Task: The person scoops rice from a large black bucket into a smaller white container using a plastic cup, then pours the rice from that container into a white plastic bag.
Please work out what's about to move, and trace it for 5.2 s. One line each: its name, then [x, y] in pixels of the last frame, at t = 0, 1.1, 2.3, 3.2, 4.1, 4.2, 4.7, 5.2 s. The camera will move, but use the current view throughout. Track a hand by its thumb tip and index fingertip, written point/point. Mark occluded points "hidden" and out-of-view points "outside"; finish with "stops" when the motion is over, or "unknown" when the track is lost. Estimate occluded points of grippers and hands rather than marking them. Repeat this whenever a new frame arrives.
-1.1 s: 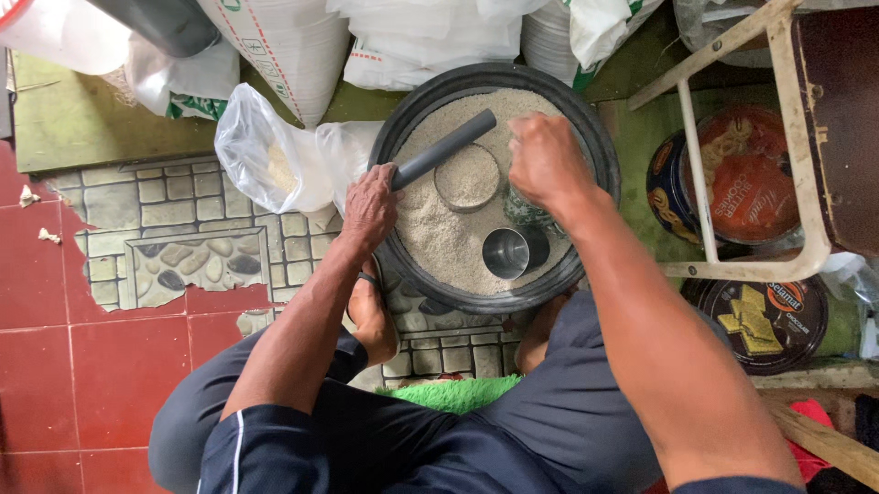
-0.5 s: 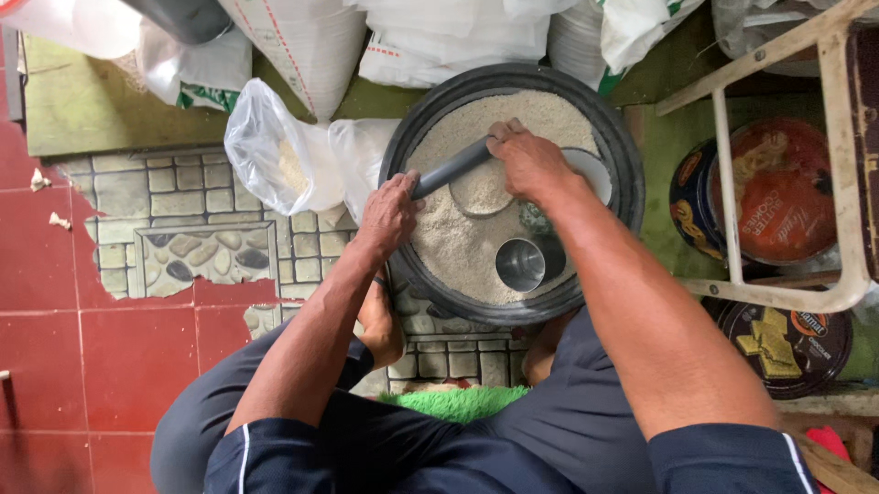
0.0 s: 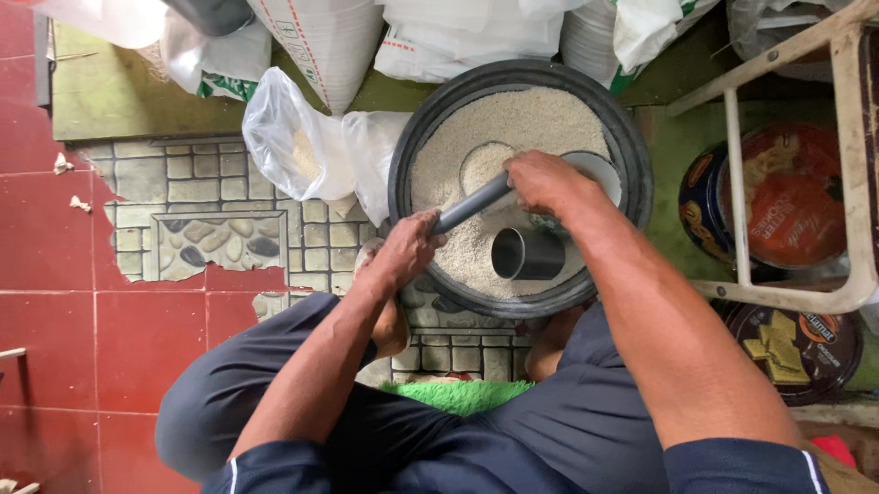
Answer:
gray plastic pipe: [471, 204] [464, 148] [480, 240] stops
white plastic bag: hidden hidden hidden hidden outside outside [476, 96] [466, 167]
left hand: [449, 246]/[444, 220] [433, 194]/[425, 181] [378, 215]/[352, 218] [375, 170]/[340, 166] outside outside [308, 15]/[303, 8] [345, 44]/[322, 57]
right hand: [522, 203]/[517, 187] [562, 134]/[547, 139] [553, 140]/[548, 137] [541, 234]/[516, 214] [498, 269]/[497, 229] [504, 262]/[505, 212] [776, 100]/[675, 117] [602, 174]/[617, 115]

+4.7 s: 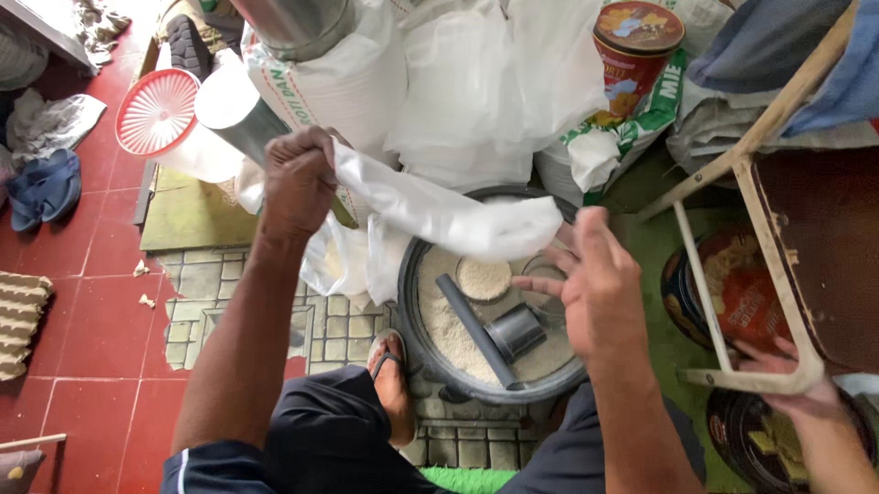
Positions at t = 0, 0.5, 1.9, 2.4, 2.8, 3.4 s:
white plastic bag: [446, 213] [442, 261] [480, 208] [496, 232] [495, 187] [509, 199]
left hand: [335, 169]/[332, 167] [358, 184]/[343, 192] [408, 193]/[419, 180] [442, 244]/[453, 230] [458, 231]/[457, 237] [475, 254]/[479, 258]
right hand: [612, 213]/[584, 223] [532, 263]/[549, 222] [528, 241]/[540, 232] [560, 235]/[570, 223] [517, 232]/[515, 237] [514, 250]/[513, 264]

